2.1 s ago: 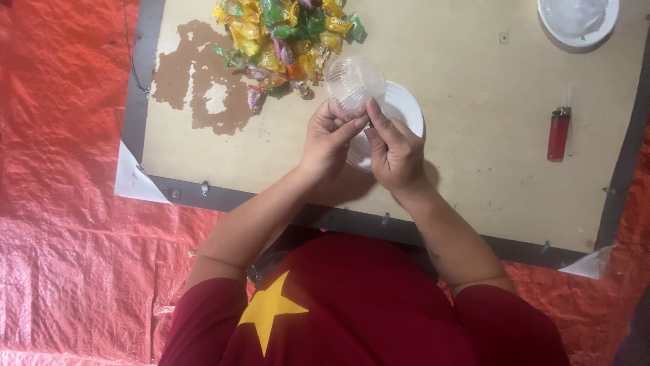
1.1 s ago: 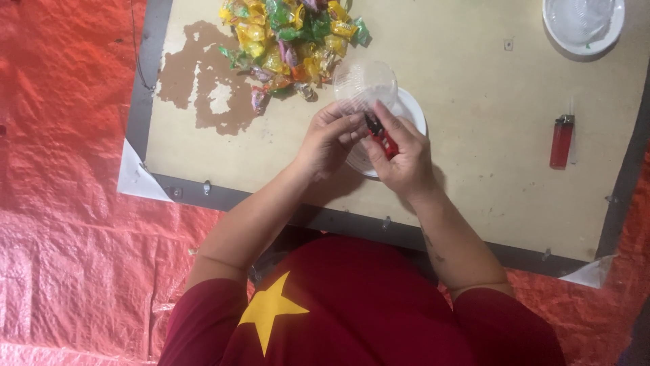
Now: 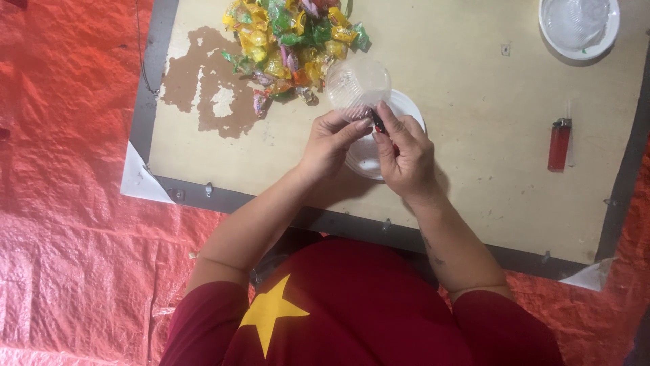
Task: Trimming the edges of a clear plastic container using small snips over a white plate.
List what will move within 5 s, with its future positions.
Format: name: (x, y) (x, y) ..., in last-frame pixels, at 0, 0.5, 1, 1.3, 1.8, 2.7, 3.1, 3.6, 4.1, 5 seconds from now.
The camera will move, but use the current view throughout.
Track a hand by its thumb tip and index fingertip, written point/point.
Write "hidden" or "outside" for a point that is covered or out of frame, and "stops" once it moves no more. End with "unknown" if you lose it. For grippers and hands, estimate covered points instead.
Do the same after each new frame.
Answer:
clear plastic dome container: (357, 88) (348, 101) (360, 94) (353, 86) (358, 92) (370, 98) (363, 89) (374, 96) (370, 105) (377, 108)
red thread snips: (382, 129) (382, 132) (381, 134) (381, 135) (386, 134) (465, 102) (435, 111) (390, 140) (382, 136) (380, 138)
left hand: (365, 121)/(368, 113) (372, 131)/(373, 121) (371, 133)/(372, 126) (362, 121)/(364, 117) (368, 125)/(373, 121) (372, 138)/(379, 130) (362, 120)/(364, 118) (369, 127)/(371, 120) (368, 129)/(372, 115) (365, 133)/(376, 113)
right hand: (382, 135)/(381, 105) (381, 138)/(375, 111) (410, 125)/(411, 96) (376, 138)/(376, 108) (381, 135)/(378, 105) (458, 109)/(476, 81) (428, 116)/(451, 83) (382, 140)/(381, 112) (383, 137)/(374, 118) (379, 141)/(371, 116)

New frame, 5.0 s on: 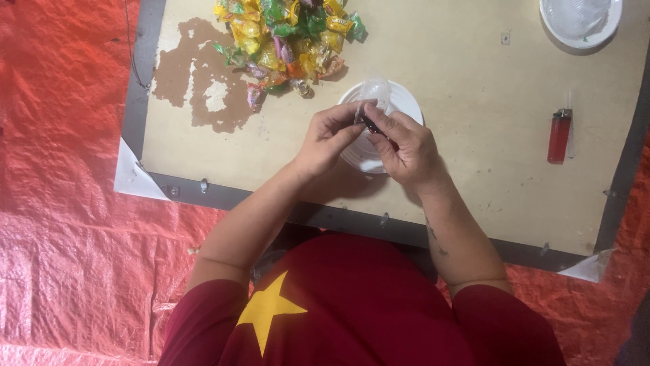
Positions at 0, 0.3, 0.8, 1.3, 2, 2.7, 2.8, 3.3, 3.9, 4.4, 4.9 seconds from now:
clear plastic dome container: (373, 100) (376, 98) (380, 107) (373, 138) (373, 138) (373, 138) (373, 138) (373, 138) (392, 120) (430, 103) (424, 104)
red thread snips: (376, 130) (381, 116) (488, 108) (468, 158) (396, 159) (430, 132) (462, 129) (490, 147) stops
left hand: (361, 125)/(372, 104) (361, 125)/(369, 103) (361, 114)/(363, 99) (354, 109)/(360, 86) (367, 123)/(372, 129) (340, 109)/(342, 101) (291, 133)/(287, 126) (139, 204)/(152, 232) (128, 210)/(124, 210) (346, 171)/(353, 164) (403, 133)/(409, 127)
right hand: (374, 133)/(366, 107) (377, 129)/(367, 110) (478, 102)/(516, 73) (492, 139)/(454, 118) (409, 136)/(369, 158) (414, 133)/(442, 101) (447, 130)/(471, 103) (435, 147)/(438, 134) (376, 141)/(410, 90) (437, 122)/(454, 78) (418, 125)/(451, 81)

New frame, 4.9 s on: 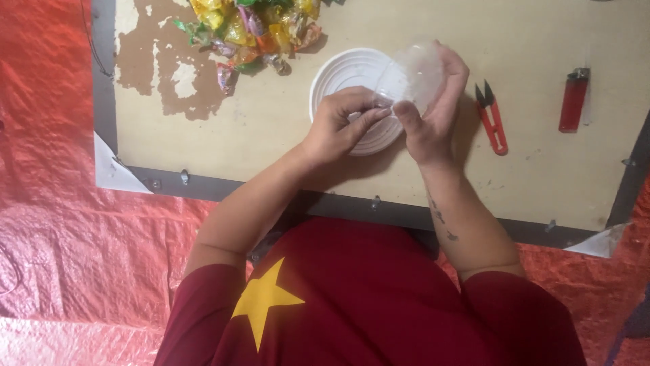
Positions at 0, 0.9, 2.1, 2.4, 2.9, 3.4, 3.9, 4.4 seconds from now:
clear plastic dome container: (412, 77) (412, 82) (376, 67) (370, 65) (373, 67) (405, 81) (424, 72) (436, 75)
left hand: (386, 113)/(394, 106) (387, 119)/(387, 117) (374, 107)/(376, 98) (373, 108)/(377, 105) (369, 98)/(371, 91) (369, 98)/(378, 97) (357, 90)/(366, 90) (357, 98)/(357, 111)
right hand: (400, 105)/(440, 49) (403, 104)/(448, 49) (382, 101)/(385, 91) (384, 103)/(381, 99) (418, 86)/(407, 97) (409, 103)/(436, 46) (446, 82)/(466, 44) (449, 88)/(484, 56)

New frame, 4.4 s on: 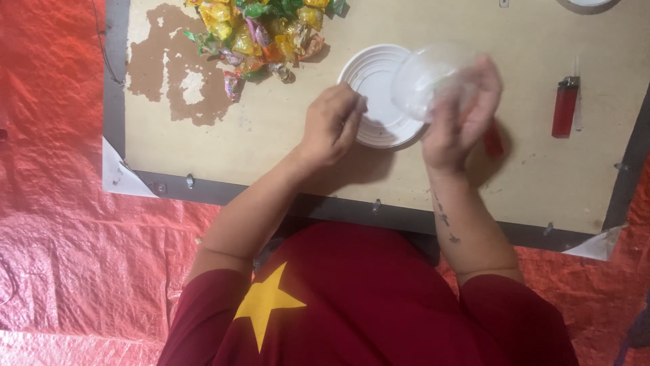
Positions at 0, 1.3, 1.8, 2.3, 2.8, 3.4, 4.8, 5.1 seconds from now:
clear plastic dome container: (434, 81) (420, 84) (401, 93) (400, 93) (398, 88) (381, 100) (380, 99) (373, 105)
left hand: (359, 102)/(359, 116) (332, 69)/(340, 67) (360, 96)/(374, 101) (372, 108)/(373, 109) (360, 91)/(369, 75) (381, 122)/(379, 71) (379, 115)/(375, 72) (384, 125)/(373, 81)
right hand: (447, 92)/(479, 61) (451, 87)/(454, 56) (418, 113)/(434, 69) (424, 106)/(430, 64) (374, 123)/(436, 61) (366, 123)/(404, 62) (411, 93)/(415, 69) (389, 104)/(389, 102)

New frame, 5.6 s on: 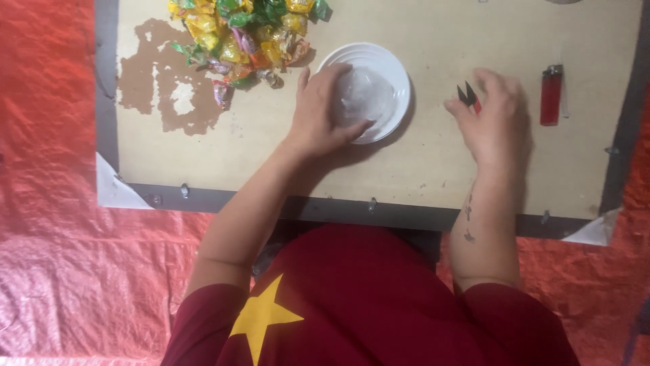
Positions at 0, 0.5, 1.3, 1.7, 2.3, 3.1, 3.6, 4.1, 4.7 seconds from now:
clear plastic dome container: (362, 101) (355, 108) (354, 97) (356, 111) (358, 115) (365, 92) (365, 87) (382, 80) (382, 80)
red thread snips: (472, 103) (433, 106) (412, 104) (395, 132) (385, 134) (467, 73) stops
left hand: (368, 124)/(349, 69) (356, 128)/(354, 74) (358, 128)/(350, 76) (355, 145)/(368, 97) (351, 148)/(372, 102) (377, 117)/(374, 70) (358, 99)/(345, 54) (304, 66)/(286, 25) (268, 45)/(271, 30)
right hand: (449, 102)/(479, 75) (423, 96)/(429, 67) (400, 111)/(408, 74) (385, 134)/(376, 109) (387, 137)/(371, 117) (456, 72)/(465, 48) (359, 117)/(379, 62) (359, 128)/(397, 57) (372, 111)/(409, 64)

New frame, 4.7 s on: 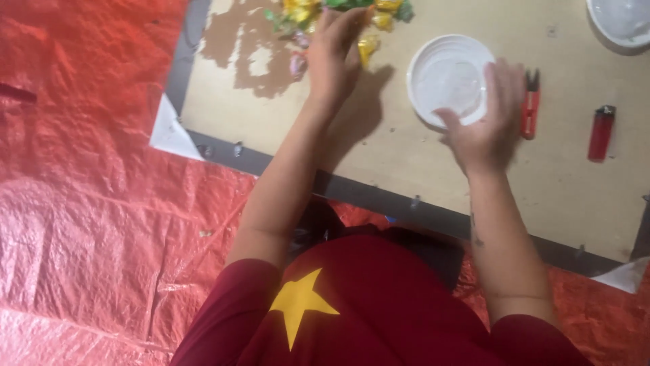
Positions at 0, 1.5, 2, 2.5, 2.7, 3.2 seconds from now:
beige wrapped candy: hidden hidden (442, 73) (441, 75) (437, 78) (389, 22)
left hand: (358, 25)/(366, 13) (435, 36)/(450, 56) (437, 75)/(445, 57) (437, 70)/(445, 60) (439, 79)/(438, 70) (395, 24)/(399, 6)
right hand: (437, 107)/(488, 67) (410, 87)/(409, 87) (456, 71)/(448, 54) (451, 77)/(457, 56) (456, 74)/(450, 61) (513, 63)/(532, 45)

